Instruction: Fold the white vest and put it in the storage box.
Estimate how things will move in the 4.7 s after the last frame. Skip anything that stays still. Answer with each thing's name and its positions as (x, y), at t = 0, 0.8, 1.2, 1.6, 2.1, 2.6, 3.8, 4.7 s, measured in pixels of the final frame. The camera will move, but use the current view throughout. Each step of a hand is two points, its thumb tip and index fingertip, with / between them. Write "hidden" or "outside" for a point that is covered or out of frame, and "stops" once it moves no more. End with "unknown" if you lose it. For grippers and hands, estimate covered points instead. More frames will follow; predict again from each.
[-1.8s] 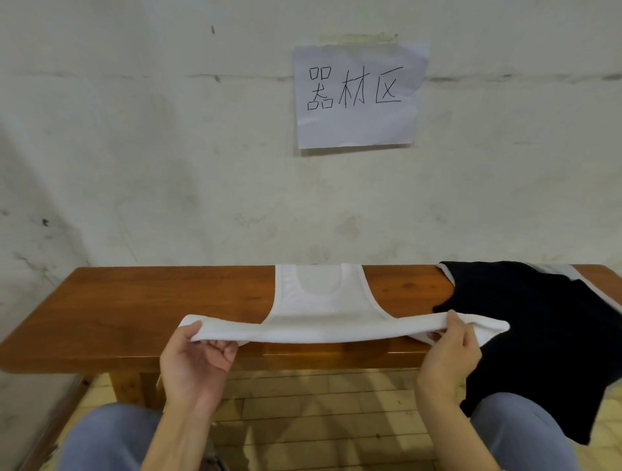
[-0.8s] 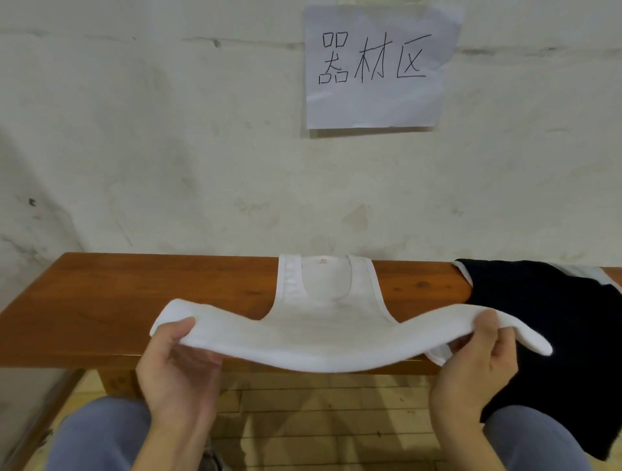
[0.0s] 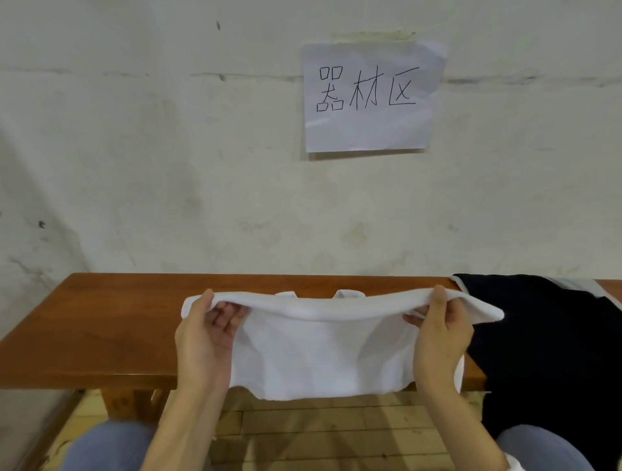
white vest: (328, 342) (327, 334) (331, 333) (329, 335) (329, 342) (327, 356) (352, 257) (339, 337)
left hand: (218, 290)/(227, 294) (305, 335)/(288, 313) (326, 324)/(317, 301) (319, 324)/(301, 317) (324, 340)/(313, 306) (314, 383)/(312, 329) (300, 260)/(307, 254) (286, 290)/(281, 283)
right hand: (443, 286)/(423, 294) (350, 307)/(360, 283) (340, 326)/(371, 310) (339, 320)/(344, 292) (355, 337)/(359, 307) (353, 380)/(354, 332) (395, 259)/(392, 252) (363, 290)/(367, 280)

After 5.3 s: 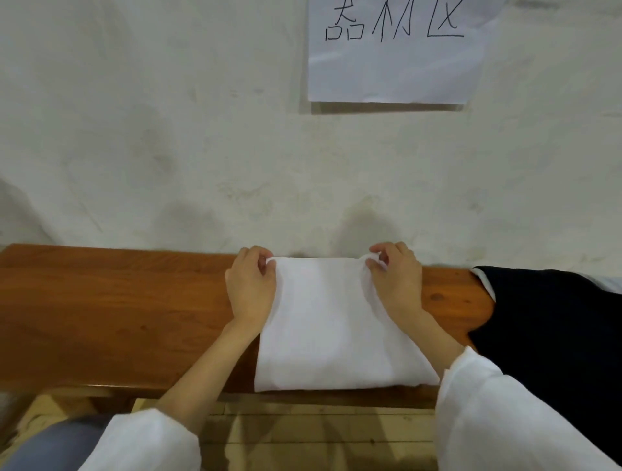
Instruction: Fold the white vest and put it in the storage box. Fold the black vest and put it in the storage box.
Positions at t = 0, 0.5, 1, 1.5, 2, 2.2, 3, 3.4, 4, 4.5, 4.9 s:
white vest: (332, 325) (340, 335) (338, 345) (472, 436) outside outside outside outside outside outside outside
left hand: (270, 262)/(272, 259) (336, 350)/(322, 326) (292, 344)/(272, 352) (386, 349)/(402, 322) outside outside outside outside outside outside (546, 370)/(521, 338)
right hand: (374, 259)/(372, 248) (358, 347)/(363, 302) (393, 343)/(408, 352) (503, 380)/(482, 337) outside outside outside outside outside outside (606, 407)/(599, 388)

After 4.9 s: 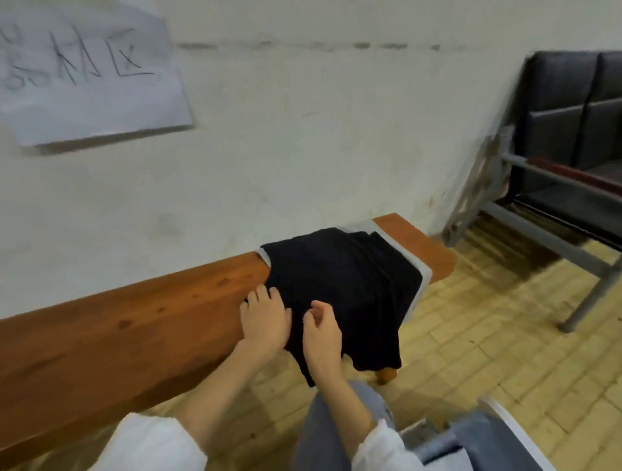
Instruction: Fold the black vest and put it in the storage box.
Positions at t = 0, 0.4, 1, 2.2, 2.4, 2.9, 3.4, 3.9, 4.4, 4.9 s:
black vest: (340, 291) (341, 289) (258, 322) (212, 346) (207, 352) (194, 357) (158, 361) (162, 363) (182, 363) (198, 343)
grey vest: (381, 235) (381, 235) (381, 235) (381, 235) (381, 235) (304, 304) (312, 296) (347, 279) (323, 282) (323, 282)
left hand: (287, 301)/(272, 286) (277, 277)/(280, 284) (96, 325)/(103, 338) (226, 272)/(232, 280) (171, 290)/(190, 291) (167, 320)/(149, 295) (151, 323)/(147, 291) (165, 325)/(162, 292) (134, 302)/(143, 295) (83, 368)/(104, 330)
right hand: (310, 308)/(313, 298) (300, 303)/(303, 292) (204, 320)/(230, 290) (204, 295)/(204, 300) (205, 287)/(199, 293) (269, 289)/(275, 273) (279, 283)/(293, 264) (325, 265)/(339, 251) (148, 321)/(148, 312) (270, 295)/(261, 288)

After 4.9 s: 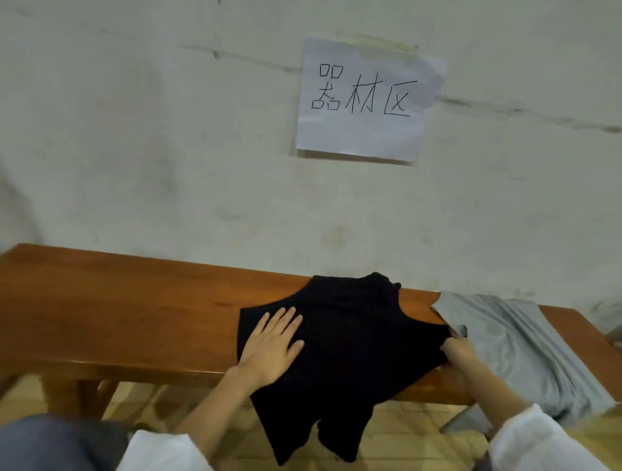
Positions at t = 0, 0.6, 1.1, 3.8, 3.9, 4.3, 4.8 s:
black vest: (332, 350) (300, 358) (302, 357) (308, 365) (308, 371) (313, 372) (321, 357)
left hand: (305, 342)/(301, 311) (265, 349)/(263, 320) (271, 350)/(261, 315) unknown
right hand: (445, 346)/(438, 335) (396, 330)/(400, 317) (436, 349)/(418, 327) (390, 447)/(388, 450) (398, 449)/(396, 455) (446, 373)/(445, 379) (453, 363)/(459, 381)

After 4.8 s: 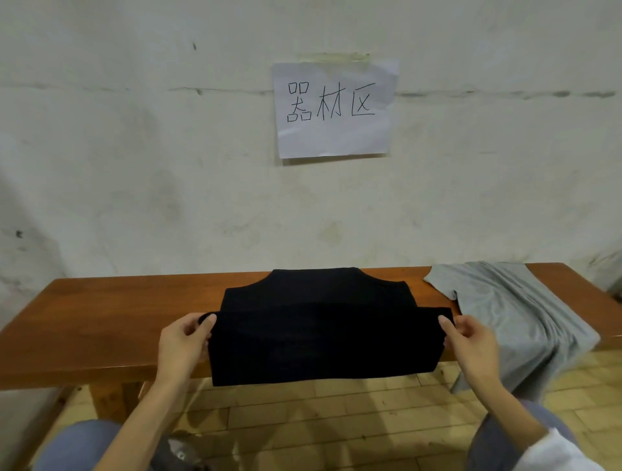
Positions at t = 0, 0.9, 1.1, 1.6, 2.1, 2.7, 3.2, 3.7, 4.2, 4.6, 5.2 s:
black vest: (325, 328) (320, 317) (322, 317) (322, 318) (322, 318) (326, 325) (324, 308) (316, 299) (326, 321) (320, 329) (321, 330)
left hand: (212, 317)/(217, 316) (253, 288)/(243, 277) (289, 312)/(276, 292) (296, 363)/(304, 364) (271, 355)/(272, 358) (229, 334)/(244, 353) (236, 283)/(253, 296) (295, 295)/(284, 278) (325, 337)/(308, 318) (324, 350)/(310, 321) (327, 351)/(317, 305)
right hand: (441, 318)/(447, 332) (385, 283)/(396, 272) (365, 304)/(378, 287) (371, 340)/(363, 350) (385, 341)/(379, 349) (459, 313)/(441, 320) (427, 270)/(413, 287) (336, 291)/(359, 278) (365, 301)/(377, 282) (328, 318)/(342, 293) (339, 337)/(348, 303)

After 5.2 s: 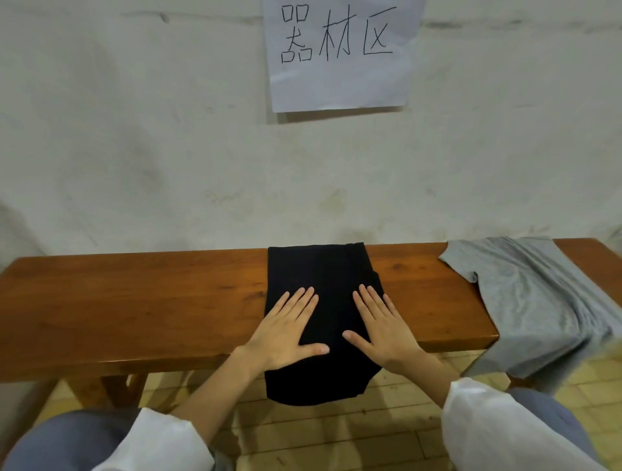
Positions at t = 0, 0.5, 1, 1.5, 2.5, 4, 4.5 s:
black vest: (323, 319) (324, 322) (326, 310) (315, 279) (315, 310) (306, 307) (307, 304)
left hand: (329, 345)/(318, 291) (320, 348)/(319, 306) (305, 267)/(301, 270) (280, 308)/(307, 290) (261, 261)/(254, 267) (265, 339)/(253, 380) (268, 333)/(265, 331)
right hand: (344, 329)/(353, 288) (354, 346)/(351, 305) (366, 261)/(370, 268) (363, 311)/(352, 292) (346, 253)/(346, 255) (344, 301)/(355, 276) (355, 302)/(373, 276)

